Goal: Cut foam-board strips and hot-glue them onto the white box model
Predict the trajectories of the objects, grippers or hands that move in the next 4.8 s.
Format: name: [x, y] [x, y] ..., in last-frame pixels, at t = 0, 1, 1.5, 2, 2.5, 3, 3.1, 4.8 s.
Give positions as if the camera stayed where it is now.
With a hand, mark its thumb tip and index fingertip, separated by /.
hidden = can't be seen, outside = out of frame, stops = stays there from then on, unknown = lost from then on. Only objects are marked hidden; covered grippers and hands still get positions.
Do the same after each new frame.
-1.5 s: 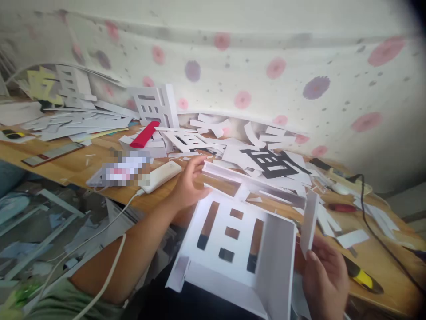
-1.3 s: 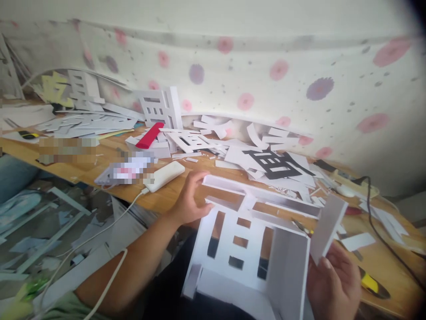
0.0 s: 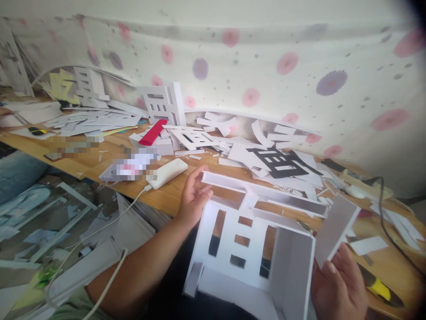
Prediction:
left hand: [212, 189]/[205, 169] [208, 196]/[215, 187] [211, 203]/[216, 193] [213, 205]/[217, 200] [212, 202]/[218, 198] stops
right hand: [326, 260]/[337, 240] [324, 260]/[333, 241] [323, 259]/[332, 242] [325, 260]/[333, 243] [323, 260]/[331, 244] [322, 259]/[330, 243] [322, 258]/[329, 243] [322, 261]/[330, 247]

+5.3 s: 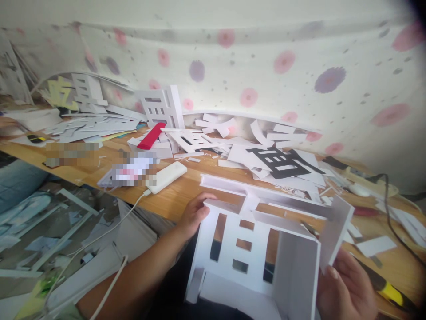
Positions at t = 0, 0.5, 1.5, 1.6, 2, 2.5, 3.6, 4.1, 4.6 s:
white foam-board box model: [250, 250] [250, 250] [241, 243] [241, 243] [241, 241] [245, 243] [246, 247] [244, 246] [252, 250]
long white foam-board strip: [335, 233] [335, 233] [329, 232] [329, 232] [327, 229] [328, 232] [349, 236] outside [306, 279]
left hand: [211, 207]/[216, 202] [211, 207]/[216, 202] [206, 201]/[210, 197] [205, 200]/[210, 196] [205, 202]/[210, 198] [206, 205]/[213, 200] [207, 206]/[212, 197] [205, 204]/[201, 191] [251, 308]/[256, 242]

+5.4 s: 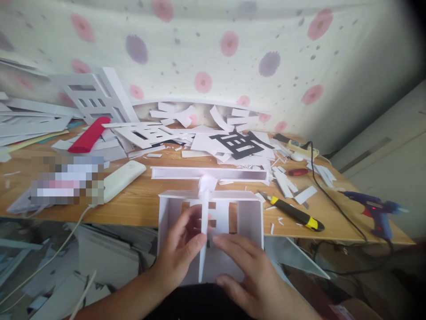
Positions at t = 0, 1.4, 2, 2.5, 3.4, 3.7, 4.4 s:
long white foam-board strip: [204, 233] [205, 207] [207, 204] [210, 200] stops
left hand: [205, 232]/[205, 209] [200, 223]/[203, 204] [205, 225]/[212, 204] [198, 221]/[214, 197] [198, 219]/[210, 192] stops
right hand: [222, 282]/[216, 241] [200, 266]/[195, 231] [203, 270]/[197, 229] [205, 280]/[195, 248] [229, 170]/[217, 172] [230, 172]/[218, 172] [280, 179]/[282, 180]

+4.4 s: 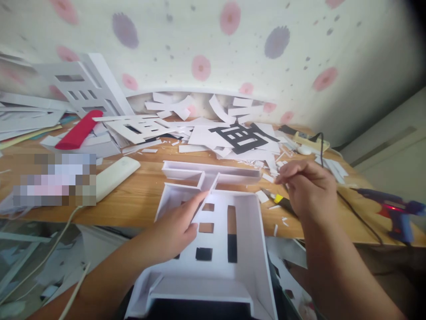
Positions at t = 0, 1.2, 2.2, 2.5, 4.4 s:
white foam-board box model: [208, 235] [209, 240] [205, 245] [205, 246] [203, 249]
long white foam-board strip: [204, 201] [206, 198] [206, 202] [206, 202] [186, 201]
yellow and black utility knife: [283, 202] [371, 214] [261, 188] [239, 188] [289, 208]
left hand: [195, 221]/[208, 191] [195, 218]/[210, 189] [196, 222]/[209, 201] [196, 222]/[210, 203] [163, 219]/[189, 197]
right hand: [286, 177]/[288, 178] outside/[356, 185] [242, 198]/[246, 196] [230, 199]/[238, 199] [294, 214]/[286, 196]

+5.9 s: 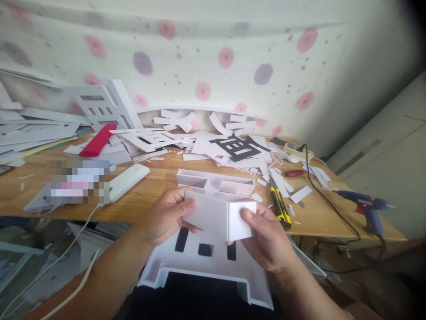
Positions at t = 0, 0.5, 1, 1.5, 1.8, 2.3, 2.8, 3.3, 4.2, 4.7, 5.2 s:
long white foam-board strip: [216, 216] [214, 228] [212, 232] [218, 237] [210, 229] [187, 198] [138, 170] [115, 166] stops
small square white foam-board piece: hidden hidden hidden hidden hidden [236, 226] [283, 233] [242, 221] [215, 214] [202, 211] [209, 207]
blue hot glue gun: [366, 207] [366, 207] [366, 207] [366, 207] [366, 207] [366, 207] [366, 207] [366, 207] [366, 207] [350, 213] [331, 220]
left hand: [201, 200]/[199, 204] [204, 218]/[200, 224] [201, 210]/[194, 224] [204, 214]/[196, 227] [207, 211]/[200, 219] [173, 186]/[176, 195] [128, 163]/[133, 155] [215, 223]/[217, 211] unknown
right hand: [244, 210]/[232, 209] [225, 226]/[227, 229] [220, 223]/[238, 236] [221, 228]/[236, 243] [204, 226]/[210, 226] [228, 216]/[239, 228] [283, 225]/[279, 223] [242, 210]/[246, 213] [300, 205]/[300, 202] unknown

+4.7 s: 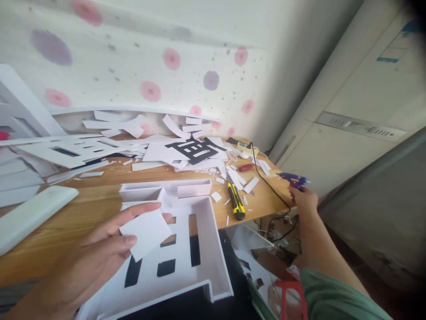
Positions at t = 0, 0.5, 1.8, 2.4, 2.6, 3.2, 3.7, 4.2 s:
small square white foam-board piece: [146, 233] [156, 226] [130, 236] [136, 228] [136, 228] [143, 224] [123, 207] [116, 208]
blue hot glue gun: [253, 204] [242, 213] [140, 271] [157, 261] [164, 260] [174, 264] hidden hidden
left hand: [138, 231]/[154, 205] [152, 223]/[161, 218] [136, 233]/[133, 248] [129, 233]/[121, 251] [127, 233]/[121, 248] [128, 233]/[124, 248] [116, 215]/[114, 214] [110, 221]/[107, 235]

